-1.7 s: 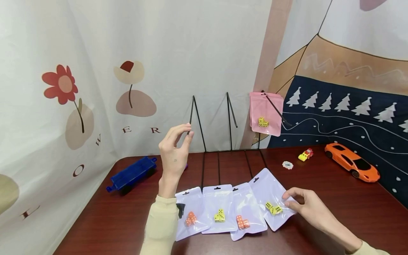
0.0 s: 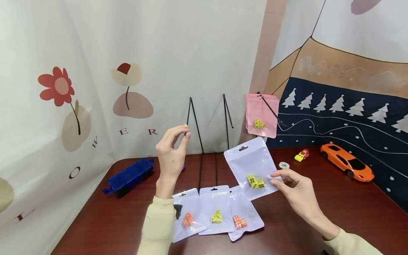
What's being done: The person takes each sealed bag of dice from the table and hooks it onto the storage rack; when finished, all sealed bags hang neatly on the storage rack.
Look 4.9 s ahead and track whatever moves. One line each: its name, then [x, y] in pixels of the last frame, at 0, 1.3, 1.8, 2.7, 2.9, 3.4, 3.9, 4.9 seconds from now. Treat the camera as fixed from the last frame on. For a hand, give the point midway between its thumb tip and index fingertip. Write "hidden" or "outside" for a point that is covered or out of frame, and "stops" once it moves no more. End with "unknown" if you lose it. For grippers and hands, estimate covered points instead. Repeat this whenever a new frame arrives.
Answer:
lavender bag of yellow dice: [253, 169] [238, 150] [237, 148] [234, 142] [234, 140] [233, 134] [231, 130] [230, 123]
right hand: [266, 178] [250, 162] [248, 160] [245, 153] [243, 151] [241, 145] [237, 141] [235, 134]

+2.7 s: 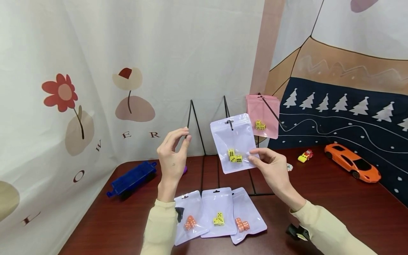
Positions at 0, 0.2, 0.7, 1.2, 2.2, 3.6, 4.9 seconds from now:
lavender bag of yellow dice: [234, 144] [234, 141] [232, 136] [230, 131] [230, 124] [228, 118] [225, 116]
right hand: [245, 155] [243, 152] [241, 147] [238, 143] [236, 135] [234, 128] [236, 138]

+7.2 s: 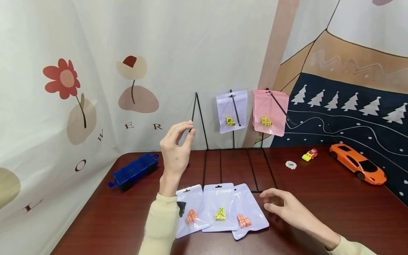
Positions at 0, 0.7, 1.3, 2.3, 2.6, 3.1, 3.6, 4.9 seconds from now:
lavender bag of orange dice: [248, 212] [248, 212] [248, 212] [256, 201] [254, 193] [252, 179] [250, 167] [242, 150]
right hand: [256, 201] [254, 208] [253, 214] [261, 202] [262, 197] [263, 189] [262, 178] [254, 163]

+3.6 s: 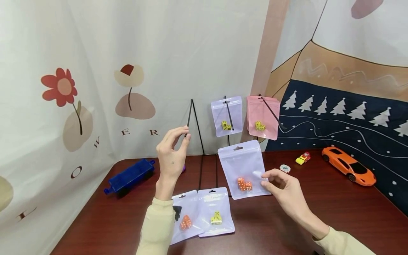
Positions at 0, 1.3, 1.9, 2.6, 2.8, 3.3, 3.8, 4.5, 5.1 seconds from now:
lavender bag of orange dice: [244, 170] [235, 153] [235, 146] [233, 139] [232, 137] [230, 132] [230, 128] [230, 123] [228, 120]
right hand: [256, 180] [247, 165] [245, 159] [241, 150] [240, 148] [237, 143] [236, 138] [238, 132] [243, 131]

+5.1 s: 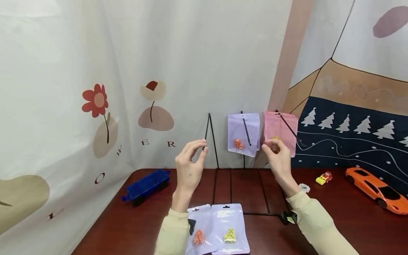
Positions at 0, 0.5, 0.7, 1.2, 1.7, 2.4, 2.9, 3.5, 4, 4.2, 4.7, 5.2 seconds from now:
lavender bag of orange dice: [200, 230] [200, 230] [200, 230] [200, 230] [200, 230] [200, 230] [200, 230] [202, 228] [206, 225] [208, 225] [206, 220] [205, 205]
lavender bag of yellow dice: [229, 229] [229, 229] [229, 229] [229, 229] [229, 229] [229, 229] [229, 229] [229, 229] [233, 229] [233, 229] [235, 231] [240, 233]
left hand: [202, 147] [201, 147] [201, 146] [199, 145] [196, 154] [182, 204] [175, 224] [182, 234] [184, 229] [185, 228] [185, 221] [183, 209]
right hand: [260, 144] [287, 140] [294, 141] [296, 145] stops

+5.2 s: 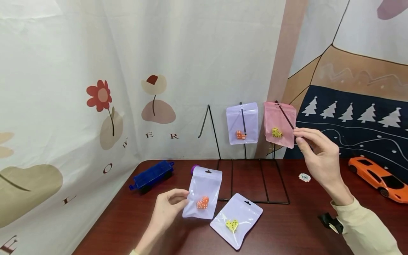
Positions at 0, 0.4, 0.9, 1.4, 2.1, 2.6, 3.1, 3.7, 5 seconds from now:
lavender bag of orange dice: [203, 193] [199, 181] [198, 163] [200, 159] [205, 151] [207, 141] [207, 134] [210, 129] [207, 125]
left hand: [183, 198] [176, 188] [176, 174] [180, 169] [186, 159] [190, 149] [191, 141] [195, 135] [191, 142]

